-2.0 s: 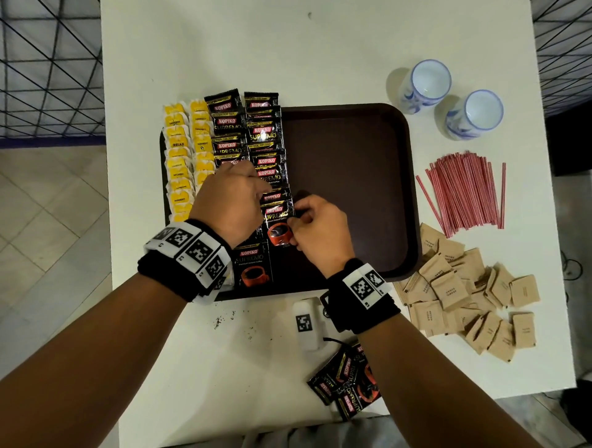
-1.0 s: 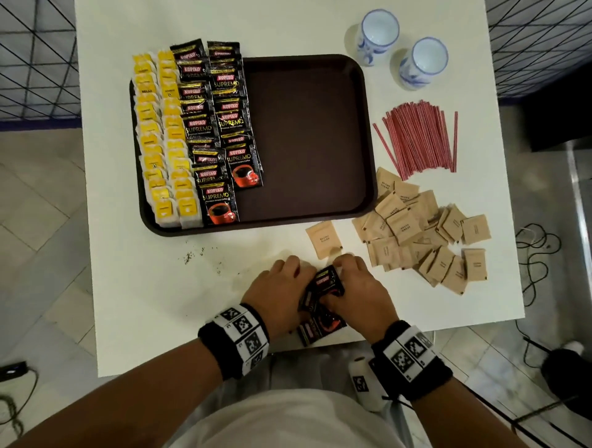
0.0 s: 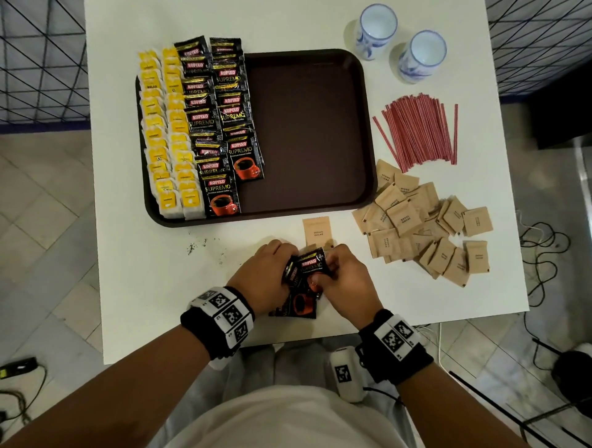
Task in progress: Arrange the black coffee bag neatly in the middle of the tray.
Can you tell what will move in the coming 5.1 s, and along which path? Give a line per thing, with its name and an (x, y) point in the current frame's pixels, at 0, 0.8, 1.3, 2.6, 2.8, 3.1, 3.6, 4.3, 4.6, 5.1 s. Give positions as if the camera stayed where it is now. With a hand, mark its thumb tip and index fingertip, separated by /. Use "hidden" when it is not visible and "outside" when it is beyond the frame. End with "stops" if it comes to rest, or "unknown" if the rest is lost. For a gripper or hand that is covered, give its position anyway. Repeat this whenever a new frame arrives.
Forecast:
black coffee sachet: (292, 271) (281, 244) (251, 195) (245, 153) (245, 150) (243, 150) stops
black coffee sachet: (314, 265) (310, 244) (311, 222) (242, 168) (241, 165) (239, 163) stops
black coffee sachet: (285, 245) (285, 245) (285, 245) (285, 245) (285, 245) (285, 245) (285, 245) (276, 261) (270, 246) (247, 181)
black coffee sachet: (294, 306) (294, 306) (294, 306) (294, 306) (294, 306) (294, 306) (294, 306) (294, 306) (294, 260) (266, 204)
left hand: (287, 284)/(297, 255) (293, 260)/(300, 221) (243, 179)/(244, 185) (234, 146)/(241, 139) (234, 143)/(239, 136) (232, 138)/(237, 132) (227, 139)/(231, 135) (272, 285)/(271, 262) (285, 262)/(284, 253) (261, 198)/(258, 175)
right hand: (316, 277)/(325, 265) (312, 252)/(311, 237) (316, 235)/(311, 224) (263, 179)/(262, 176) (261, 177)/(261, 174) (258, 174)/(259, 173) (264, 172)/(262, 173) (291, 278)/(299, 265) (287, 272)/(291, 262) (271, 210)/(272, 208)

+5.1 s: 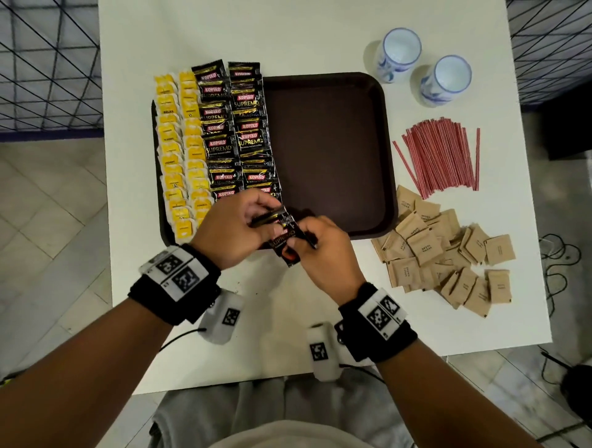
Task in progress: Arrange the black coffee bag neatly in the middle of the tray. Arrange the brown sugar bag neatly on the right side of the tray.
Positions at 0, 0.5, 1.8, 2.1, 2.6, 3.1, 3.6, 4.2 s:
dark brown tray: (273, 160) (273, 160) (273, 160) (273, 160) (273, 160) (273, 160) (272, 164) (245, 207)
black coffee sachet: (273, 222) (262, 192) (267, 192) (264, 192) stops
black coffee sachet: (290, 242) (269, 219) (267, 215) (264, 211) (252, 269) stops
brown sugar packet: (332, 261) (332, 261) (332, 261) (332, 261) (332, 261) (338, 258) (332, 264) (332, 225)
left hand: (282, 231)/(280, 208) (264, 197)/(270, 180) (247, 190)/(265, 186) (242, 184)/(260, 180) (261, 218)/(269, 215) (261, 259)/(264, 248) (270, 248)/(263, 247) (248, 294)/(253, 287)
right hand: (291, 242)/(292, 240) (280, 220)/(275, 216) (280, 225)/(277, 205) (288, 219)/(279, 197) (317, 216)/(313, 200) (329, 268)/(352, 251) (348, 271)/(345, 266) (345, 233)/(347, 229)

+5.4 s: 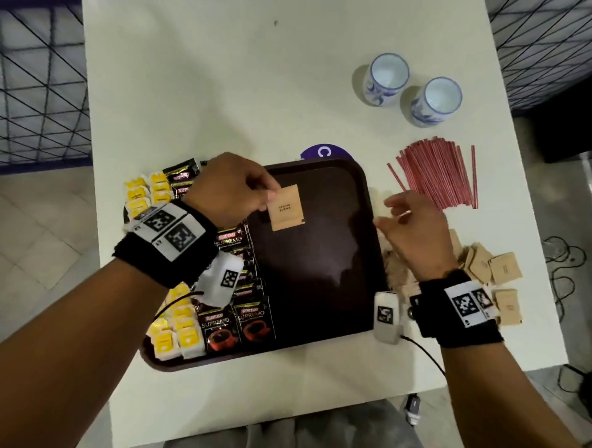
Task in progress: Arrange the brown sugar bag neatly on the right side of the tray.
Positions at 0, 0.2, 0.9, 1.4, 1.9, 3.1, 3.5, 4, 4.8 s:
brown sugar packet: (285, 208) (277, 198) (254, 177) (255, 174) (250, 170) (247, 165) (250, 165) stops
brown sugar packet: (398, 223) (398, 223) (384, 220) (342, 178) (281, 183) (249, 181) (258, 179) stops
brown sugar packet: hidden hidden hidden hidden hidden hidden hidden (395, 247) (390, 210)
left hand: (273, 193)/(280, 192) (261, 183)/(269, 182) (245, 160)/(251, 161) (245, 156)/(251, 157) (241, 150)/(248, 151) (234, 154)/(240, 154) (268, 156)/(274, 150) (398, 238)/(392, 230) (393, 206)/(392, 205)
right hand: (375, 218)/(382, 204) (398, 230)/(401, 211) (394, 221)/(386, 210) (351, 180)/(362, 174) (295, 187)/(300, 176) (262, 170)/(265, 164) (345, 211)/(349, 207) (425, 259)/(424, 245) (432, 236)/(435, 224)

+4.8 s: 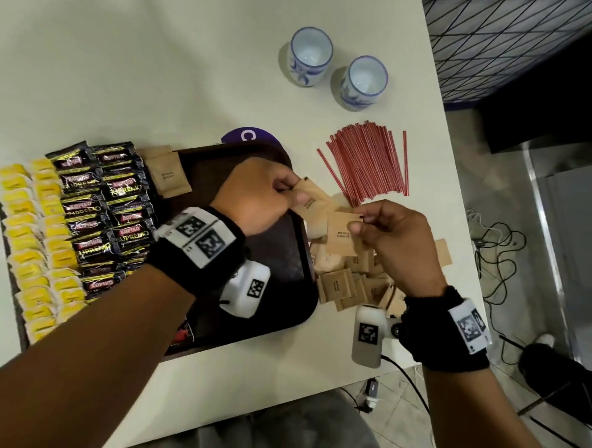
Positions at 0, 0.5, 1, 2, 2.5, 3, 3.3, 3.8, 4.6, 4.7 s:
brown sugar packet: (313, 200) (203, 192) (167, 185) (161, 174) (175, 178) (168, 182) stops
brown sugar packet: (343, 234) (260, 210) (216, 203) (177, 181) (181, 203) stops
brown sugar packet: hidden hidden hidden hidden hidden hidden hidden hidden (308, 228) (288, 225)
brown sugar packet: hidden hidden hidden hidden hidden hidden hidden hidden (330, 210) (314, 206)
left hand: (309, 195)/(308, 194) (172, 177)/(180, 171) (140, 169)/(147, 164) (142, 179)/(158, 179) (150, 169)/(157, 169) (141, 158)/(139, 155) (214, 200)/(213, 194) (281, 246)/(282, 242) (303, 227)/(306, 204) (279, 223)/(283, 197)
right hand: (353, 227)/(354, 214) (272, 200)/(266, 190) (222, 190)/(214, 183) (178, 167)/(181, 161) (184, 188)/(180, 185) (197, 186)/(201, 182) (323, 251)/(327, 227) (361, 256)/(350, 228) (335, 211)/(336, 204) (319, 205)/(319, 199)

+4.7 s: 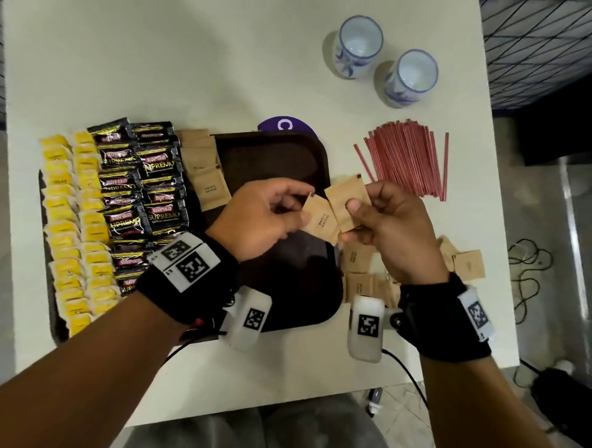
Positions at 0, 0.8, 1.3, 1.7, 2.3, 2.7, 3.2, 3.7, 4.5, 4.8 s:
brown sugar packet: (320, 220) (198, 192) (177, 187) (176, 187) (200, 187) (196, 184) (197, 190) (198, 195) hidden hidden
brown sugar packet: (349, 203) (245, 179) (230, 187) (223, 209) (200, 213) (194, 211) (197, 215) (200, 219) stops
brown sugar packet: hidden hidden hidden hidden hidden hidden hidden hidden (284, 209) (239, 205)
brown sugar packet: hidden hidden hidden hidden hidden hidden hidden hidden (305, 210) (285, 202)
left hand: (309, 217)/(316, 191) (197, 200)/(188, 177) (181, 190)/(185, 177) (178, 188)/(187, 163) (203, 180)/(214, 176) (189, 179)/(205, 179) (245, 191)/(250, 188) (289, 215)/(294, 213) (284, 213)/(290, 191) (224, 205)/(236, 167)
right hand: (352, 203)/(353, 196) (262, 193)/(261, 173) (249, 199)/(251, 185) (249, 202)/(242, 195) (221, 203)/(219, 200) (212, 195)/(212, 186) (378, 236)/(374, 203) (389, 250)/(389, 220) (313, 211)/(308, 197) (294, 208)/(289, 193)

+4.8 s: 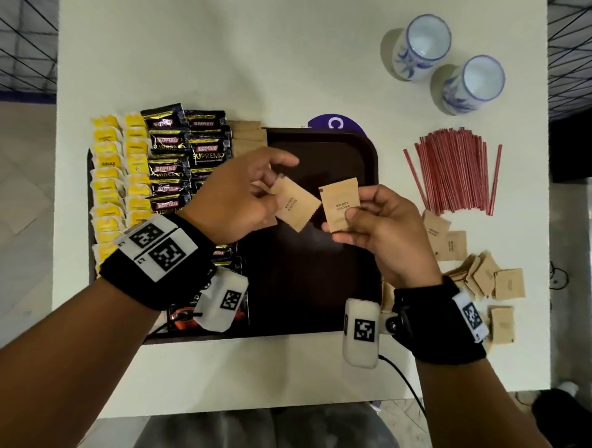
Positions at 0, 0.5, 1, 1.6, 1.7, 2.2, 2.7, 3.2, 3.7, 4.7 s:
brown sugar packet: (294, 203) (252, 197) (240, 209) (258, 221) (258, 221) (254, 203) stops
brown sugar packet: (340, 204) (313, 205) (309, 212) (317, 215) (311, 219) (271, 234) (268, 232) (262, 229) (254, 230) (248, 224)
left hand: (281, 202)/(298, 164) (259, 184)/(259, 183) (237, 194)/(259, 180) (254, 201)/(264, 196) (250, 204)/(262, 198) (245, 188)/(251, 177) (242, 185)/(247, 166) (240, 182)/(254, 169) stops
right hand: (350, 212)/(346, 196) (323, 207)/(320, 193) (316, 217)/(317, 206) (326, 222)/(332, 202) (321, 223)/(323, 206) (280, 224)/(277, 210) (280, 224)/(274, 206) (273, 222)/(271, 205) (266, 224)/(264, 207) (258, 237)/(248, 201)

